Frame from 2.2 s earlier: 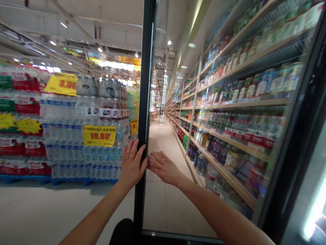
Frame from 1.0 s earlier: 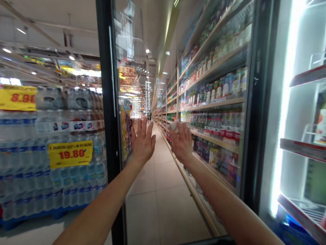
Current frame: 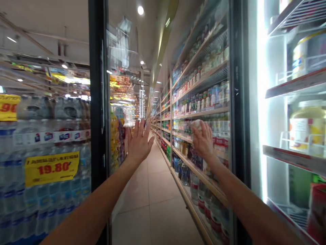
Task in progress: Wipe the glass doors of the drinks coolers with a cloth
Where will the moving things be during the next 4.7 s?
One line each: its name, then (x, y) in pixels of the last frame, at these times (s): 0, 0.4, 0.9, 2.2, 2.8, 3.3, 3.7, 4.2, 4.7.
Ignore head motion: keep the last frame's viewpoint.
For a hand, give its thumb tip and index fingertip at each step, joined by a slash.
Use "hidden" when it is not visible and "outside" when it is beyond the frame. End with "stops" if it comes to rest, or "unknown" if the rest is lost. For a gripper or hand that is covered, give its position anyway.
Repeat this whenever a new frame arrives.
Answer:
small white cloth: (197, 126) (186, 127) (185, 122) (137, 121) (140, 113) (162, 130) (160, 128) (149, 101) (181, 123)
left hand: (153, 137)/(150, 123) (152, 136)/(150, 124) (151, 136)/(150, 124) (125, 127)/(123, 115) (147, 123)/(145, 111) (159, 134)/(167, 128) (155, 135)/(164, 130) (157, 118)/(162, 109) (180, 133)/(186, 127)
right hand: (195, 136)/(191, 127) (189, 137)/(182, 128) (188, 130)/(182, 121) (145, 130)/(131, 123) (162, 127)/(163, 112) (185, 127)/(186, 116) (185, 128)/(186, 116) (189, 131)/(189, 119) (204, 135)/(205, 122)

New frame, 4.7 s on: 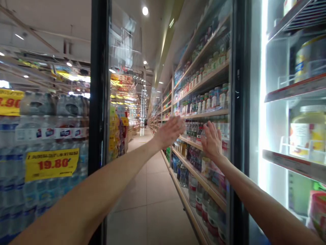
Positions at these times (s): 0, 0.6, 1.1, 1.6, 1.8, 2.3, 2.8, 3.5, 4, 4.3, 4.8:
small white cloth: (180, 125) (189, 135) (197, 120) (196, 138) (186, 133) (152, 140) (141, 160) (147, 168) (147, 146) (153, 153) (161, 146)
left hand: (178, 135)/(185, 129) (186, 142)/(194, 139) (197, 132)/(201, 126) (195, 146)/(200, 142) (184, 145)/(191, 140) (148, 149)/(157, 142) (137, 163)/(146, 157) (142, 172)/(151, 164) (145, 164)/(152, 154) (151, 164)/(159, 155) (158, 160)/(166, 152)
right hand: (203, 137)/(204, 124) (206, 141)/(206, 129) (215, 141)/(217, 129) (217, 145)/(216, 134) (205, 146)/(204, 134) (182, 141)/(179, 129) (178, 140)/(175, 129) (166, 149)/(162, 138) (175, 151)/(171, 139) (175, 154)/(172, 143) (183, 157)/(182, 145)

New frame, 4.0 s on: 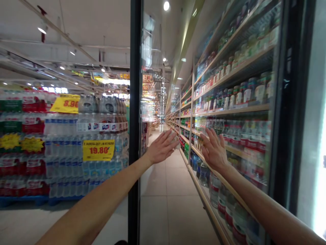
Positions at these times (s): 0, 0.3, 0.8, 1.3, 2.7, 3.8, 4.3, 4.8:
small white cloth: (175, 140) (181, 146) (187, 140) (200, 163) (232, 172) (169, 159) (167, 155) (181, 130)
left hand: (173, 156)/(180, 147) (178, 157)/(186, 149) (185, 153)/(193, 147) (194, 166)/(204, 162) (227, 177)/(237, 173) (167, 162)/(173, 154) (164, 162)/(171, 155) (180, 142)/(186, 134)
right hand: (202, 146)/(199, 134) (202, 150)/(200, 138) (211, 153)/(210, 141) (219, 157)/(217, 145) (254, 168)/(254, 155) (203, 160)/(200, 148) (203, 157)/(201, 145) (203, 153)/(201, 140)

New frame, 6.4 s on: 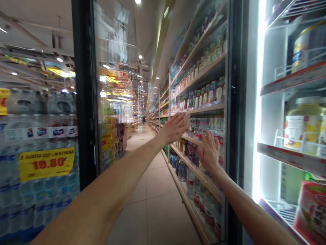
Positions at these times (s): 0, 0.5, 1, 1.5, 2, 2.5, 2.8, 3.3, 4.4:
small white cloth: (186, 121) (195, 134) (188, 131) (151, 134) (130, 137) (126, 123) (200, 121) (190, 121) (185, 106)
left hand: (185, 134)/(191, 128) (192, 140)/(198, 136) (185, 141)/(192, 137) (148, 143)/(156, 135) (134, 147)/(138, 135) (125, 151)/(112, 132) (126, 147)/(116, 131) (131, 137)/(122, 121) (124, 130)/(116, 114)
right hand: (200, 145)/(201, 133) (205, 145)/(207, 133) (204, 143)/(206, 132) (182, 139)/(182, 127) (167, 141)/(163, 127) (123, 137)/(118, 127) (194, 127)/(196, 116) (187, 132)/(185, 121) (185, 116)/(181, 106)

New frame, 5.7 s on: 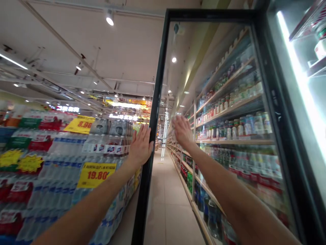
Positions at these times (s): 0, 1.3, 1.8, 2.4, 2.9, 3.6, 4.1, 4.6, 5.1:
small white cloth: (176, 122) (163, 171) (161, 196) (199, 156) (203, 163) (219, 161) (226, 158) (220, 168) (237, 182)
left hand: (151, 141)/(150, 128) (160, 173)/(161, 157) (157, 189)/(160, 173) (159, 192)/(161, 175) (166, 186)/(163, 169) (182, 185)/(179, 168) (192, 182)/(188, 166) (202, 195)/(198, 176) (204, 205)/(198, 185)
right hand: (174, 129)/(170, 121) (167, 186)/(158, 178) (166, 213)/(157, 202) (198, 168)/(194, 157) (203, 175)/(199, 163) (217, 173)/(215, 161) (223, 168)/(220, 157) (219, 181)/(216, 168) (234, 194)/(231, 180)

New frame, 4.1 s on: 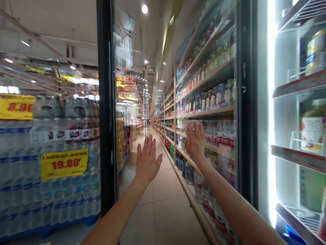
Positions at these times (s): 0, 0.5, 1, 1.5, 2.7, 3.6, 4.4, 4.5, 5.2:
small white cloth: (192, 127) (186, 137) (200, 146) (185, 157) (174, 179) (187, 169) (205, 148) (191, 152) (225, 137)
left hand: (159, 154)/(155, 139) (168, 163)/(165, 148) (170, 170)/(166, 155) (161, 183)/(158, 168) (148, 193)/(143, 178) (169, 187)/(166, 170) (168, 176)/(163, 159) (169, 171)/(162, 154) (164, 162)/(159, 148)
right hand: (189, 137)/(187, 126) (185, 148)/(182, 137) (196, 156)/(195, 145) (183, 170)/(180, 159) (176, 189)/(169, 181) (190, 180)/(183, 172) (203, 158)/(202, 149) (193, 163)/(189, 156) (218, 143)/(221, 133)

